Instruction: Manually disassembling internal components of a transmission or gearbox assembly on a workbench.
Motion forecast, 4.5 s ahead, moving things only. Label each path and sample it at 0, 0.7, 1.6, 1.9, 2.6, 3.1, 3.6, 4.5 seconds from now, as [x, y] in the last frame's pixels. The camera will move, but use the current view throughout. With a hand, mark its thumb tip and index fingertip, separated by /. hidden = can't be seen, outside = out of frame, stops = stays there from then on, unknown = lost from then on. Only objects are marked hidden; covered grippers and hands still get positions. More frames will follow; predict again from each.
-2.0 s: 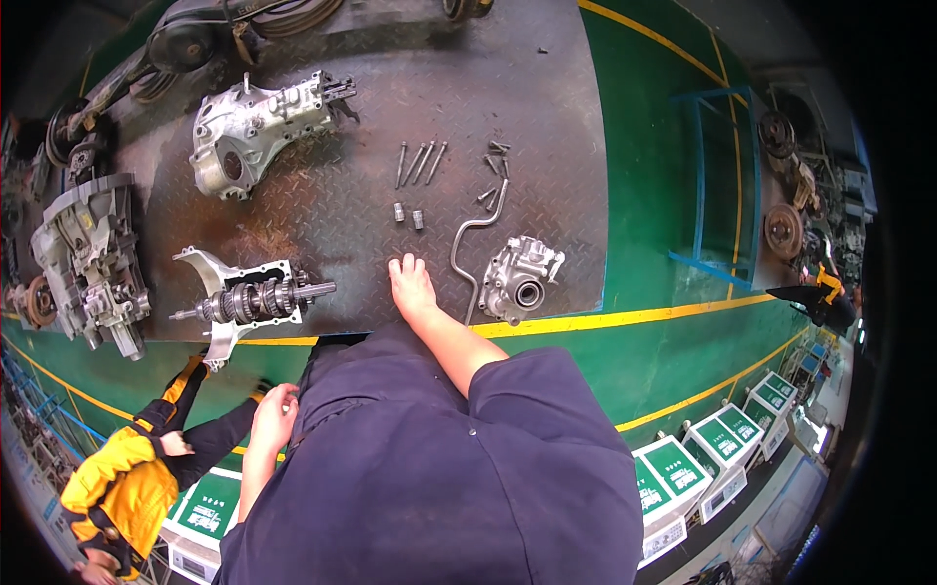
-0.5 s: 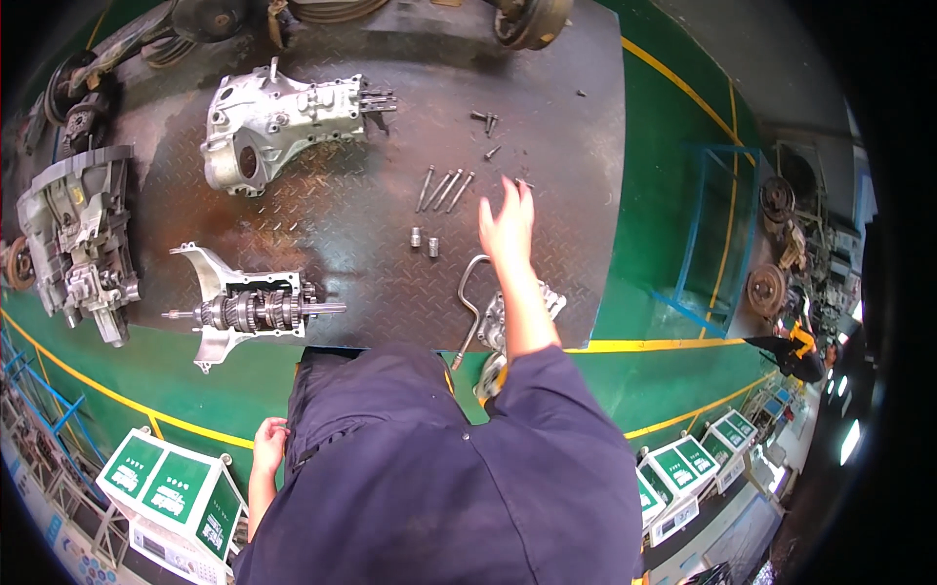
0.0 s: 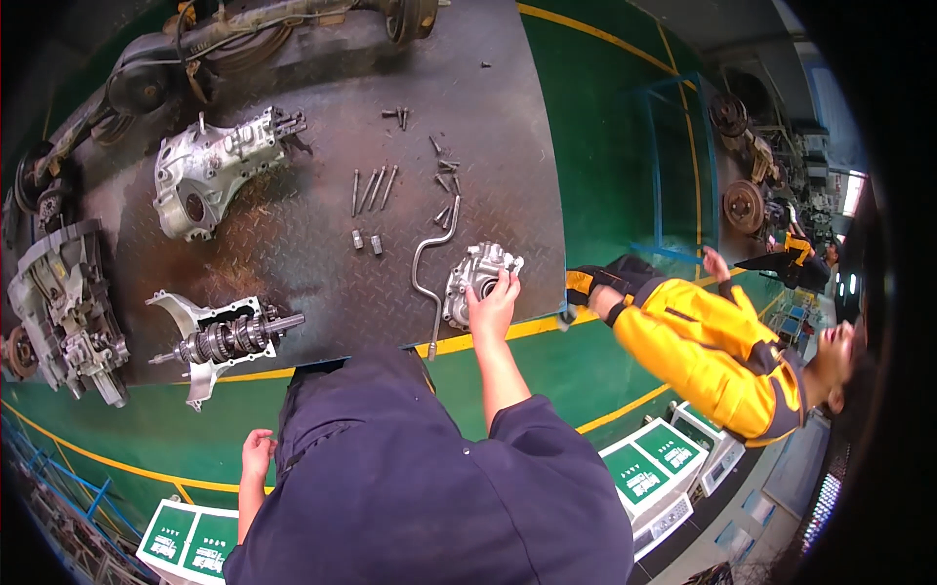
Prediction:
silver aluminium end cover: [480, 285] [537, 203] stops
long splined main shaft: [256, 333] [256, 333] [258, 338] [287, 360] [345, 349] [345, 329] stops
short input shaft with gear: [183, 352] [183, 352] [189, 356] [210, 378] [272, 385] [284, 376] [302, 386] [289, 394]
round synchronizer hub: [206, 345] [206, 345] [214, 349] [236, 372] [297, 373] [301, 362] [319, 369] [297, 382]
small helical gear: [218, 342] [218, 342] [227, 347] [252, 368] [312, 367] [313, 353] [330, 359] [318, 360]
large dark gear: [243, 335] [243, 335] [262, 338] [302, 359] [374, 340] [368, 311] [376, 304] [368, 305]
medium dark gear: [261, 331] [261, 331] [275, 337] [319, 357] [397, 332] [387, 298] [391, 293] hidden
left hand: [267, 440]/[271, 433] [255, 428]/[255, 421] [184, 366]/[179, 363] [202, 386]/[195, 381] [265, 397]/[251, 392] [279, 394]/[267, 392] [296, 404]/[282, 406] [292, 410]/[287, 415]
right hand: [470, 286]/[505, 267] [457, 202]/[479, 185] [313, 335]/[320, 325] [351, 352]/[354, 343] [400, 331]/[389, 325] [400, 291]/[416, 269] [367, 317]/[393, 266] [365, 318]/[374, 277]

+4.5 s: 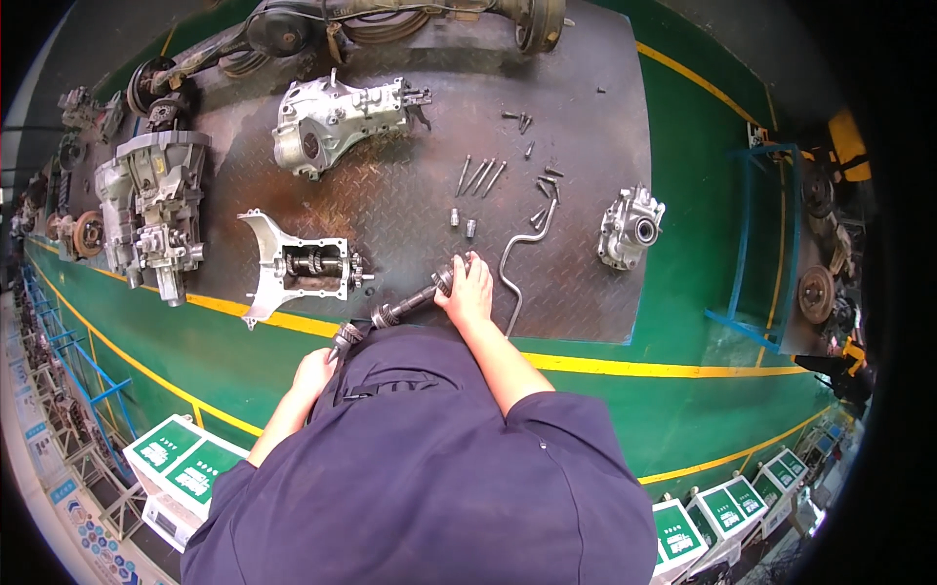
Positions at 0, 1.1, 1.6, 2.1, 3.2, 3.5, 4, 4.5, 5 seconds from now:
long splined main shaft: [420, 298] [438, 300] [439, 295] [439, 293] [437, 295] [446, 291] [457, 275] [466, 298] [500, 315]
short input shaft with gear: [344, 341] [407, 333] [397, 326] hidden hidden hidden hidden hidden [440, 290]
round synchronizer hub: [356, 332] [426, 329] [415, 320] [425, 284] [416, 290] [414, 289] [433, 269] [457, 279] [456, 291]
small helical gear: [384, 316] [435, 328] [424, 317] [433, 279] [422, 283] [421, 284] [442, 264] [463, 274] [464, 290]
large dark gear: [447, 281] [460, 290] [459, 282] [458, 286] [464, 279] [483, 266] stops
medium dark gear: hidden [475, 275] [482, 259] [485, 232] stops
left hand: [341, 358]/[334, 363] [400, 340]/[400, 328] [392, 335]/[388, 327] [415, 310]/[406, 293] [403, 326]/[403, 295] [400, 323]/[399, 296] [418, 301]/[415, 276] [447, 310]/[441, 284] [430, 296]/[443, 282]
right hand: [440, 294]/[460, 257] [456, 304]/[472, 270] [454, 300]/[480, 259] [453, 306]/[484, 268] [462, 298]/[481, 253] [487, 279]/[530, 261] [477, 292]/[483, 293] [471, 286]/[467, 293] [523, 309]/[517, 313]

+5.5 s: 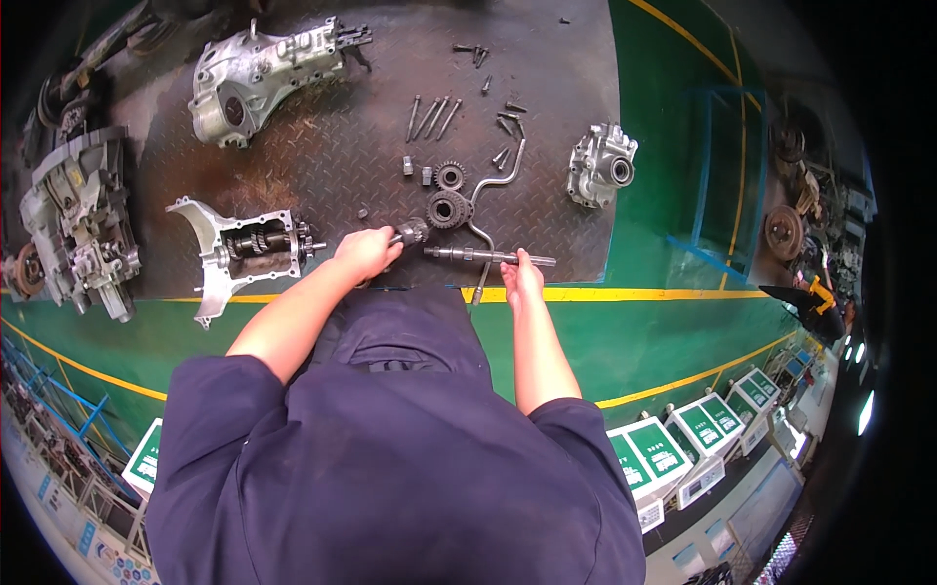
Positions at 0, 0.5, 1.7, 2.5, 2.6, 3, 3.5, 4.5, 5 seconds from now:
short input shaft with gear: [395, 240] [317, 308] [339, 343] [327, 317] [338, 326] [362, 359] [323, 378] [276, 368] [273, 357]
round synchronizer hub: [411, 233] [357, 275] stops
small helical gear: [420, 228] [378, 264] [378, 264] [378, 264] [378, 264] [378, 264] [378, 264] [397, 246] [431, 240]
thin metal ring: hidden hidden hidden [332, 312] [328, 334] [355, 387] [317, 392] hidden hidden
left hand: [398, 249]/[383, 244] [316, 324]/[305, 326] [343, 359]/[338, 348] [332, 322]/[324, 322] [351, 326]/[338, 328] [381, 356]/[359, 358] [338, 383]/[321, 376] [284, 376]/[279, 362] [280, 368]/[276, 352]
right hand: [522, 248]/[511, 255] [485, 252]/[498, 233] [403, 251]/[404, 230] [338, 311]/[339, 304] [342, 343]/[340, 336] [367, 403]/[359, 405] [320, 440]/[301, 424] [388, 250]/[397, 239] [419, 239]/[432, 230]

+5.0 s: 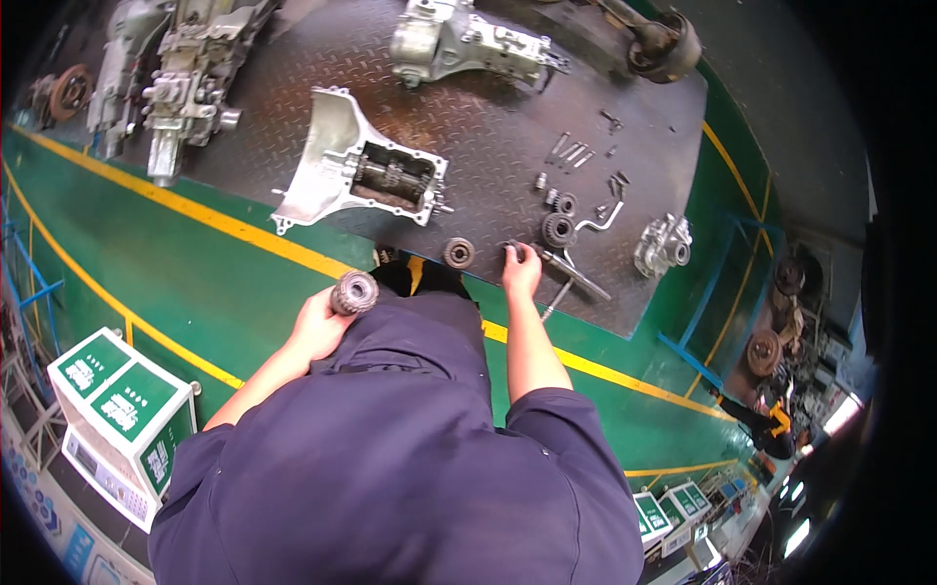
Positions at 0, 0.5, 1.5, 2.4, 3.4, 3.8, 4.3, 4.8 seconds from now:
right hand: [507, 246]/[517, 244] [523, 241]/[515, 237] [493, 251]/[506, 245] [451, 266]/[465, 231] [447, 263]/[460, 223] [452, 265]/[456, 225] [443, 262]/[469, 231] [443, 268]/[460, 230]

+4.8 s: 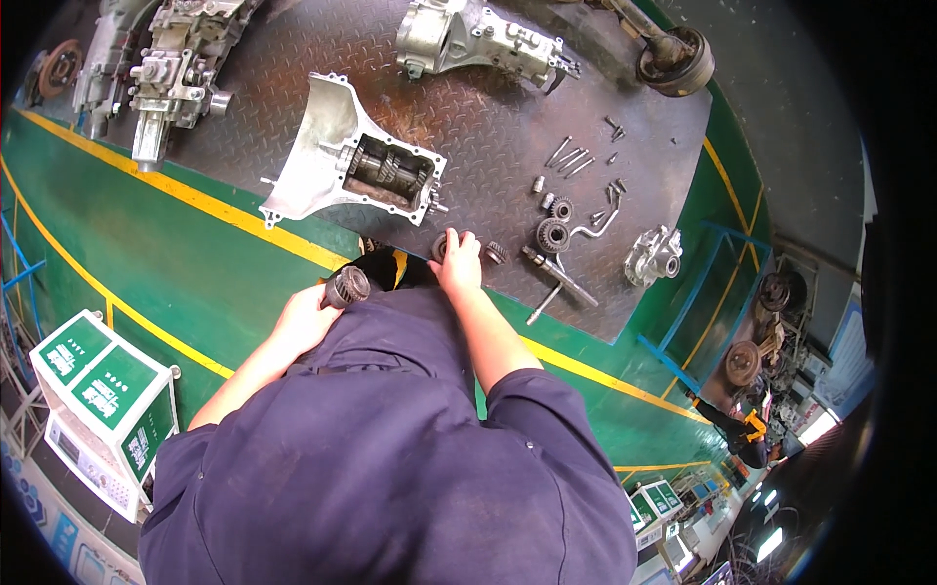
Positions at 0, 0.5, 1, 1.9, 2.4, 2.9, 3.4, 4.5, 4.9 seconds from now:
short input shaft with gear: [347, 288] [343, 292] [370, 292] [412, 329] [388, 345] hidden hidden [507, 307] hidden
round synchronizer hub: [445, 249] [439, 254] [416, 274] [447, 330] [419, 350] [419, 349] [443, 334] [521, 303] [492, 311]
small helical gear: [496, 253] [496, 253] [496, 253] [496, 253] [496, 253] [496, 253] [484, 243] [567, 312] [527, 317]
left hand: [342, 305]/[343, 294] [336, 311]/[337, 300] [357, 309]/[358, 296] [400, 349]/[406, 333] [385, 385]/[432, 310] [413, 390]/[436, 323] [460, 369]/[447, 309] [542, 344]/[522, 280] [511, 324]/[507, 292]
right hand: [433, 266]/[453, 229] [440, 267]/[443, 239] [398, 289]/[407, 254] [416, 348]/[429, 290] [389, 380]/[417, 306] [457, 362]/[467, 312] [474, 241]/[487, 241] [551, 340]/[586, 286] [548, 309]/[540, 294]

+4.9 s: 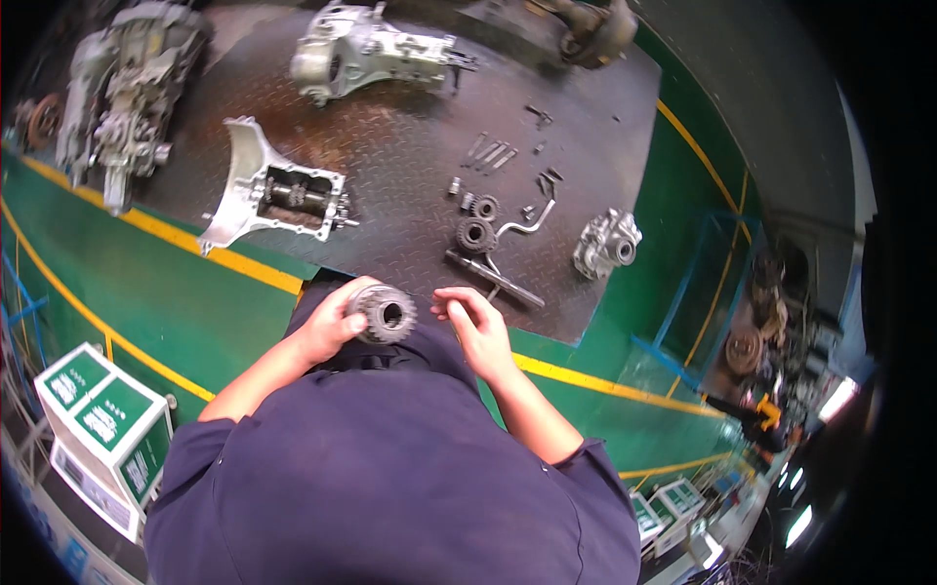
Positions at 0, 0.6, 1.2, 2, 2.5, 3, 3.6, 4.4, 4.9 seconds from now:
long splined main shaft: [495, 278] [490, 276] [547, 298] [563, 330] [518, 321] [277, 253] [326, 317] [318, 262] [318, 262]
round synchronizer hub: [372, 313] [341, 294] [379, 296] [412, 331] [377, 316] [292, 307] [305, 337] [307, 325] [303, 324]
small helical gear: [389, 314] [359, 300] [406, 302] [435, 334] [398, 318] [294, 302] [312, 335] [311, 320] [308, 319]
large dark gear: [474, 235] [474, 235] [474, 235] [474, 235] [474, 235] [474, 235] [474, 231] [442, 241] [455, 216]
left hand: [368, 321]/[388, 294] [341, 309]/[352, 278] [389, 310]/[390, 283] [424, 335]/[425, 315] [401, 354]/[402, 299] [300, 338]/[298, 279] [318, 369]/[313, 310] [315, 356]/[310, 300] [313, 356]/[310, 302]
right hand: [445, 309]/[440, 295] [497, 263]/[490, 272] [594, 266]/[572, 290] [565, 303]/[533, 337] [455, 329]/[457, 320] [462, 252]/[486, 251] [462, 228]/[492, 233] [418, 249]/[439, 227] [433, 241]/[446, 224]

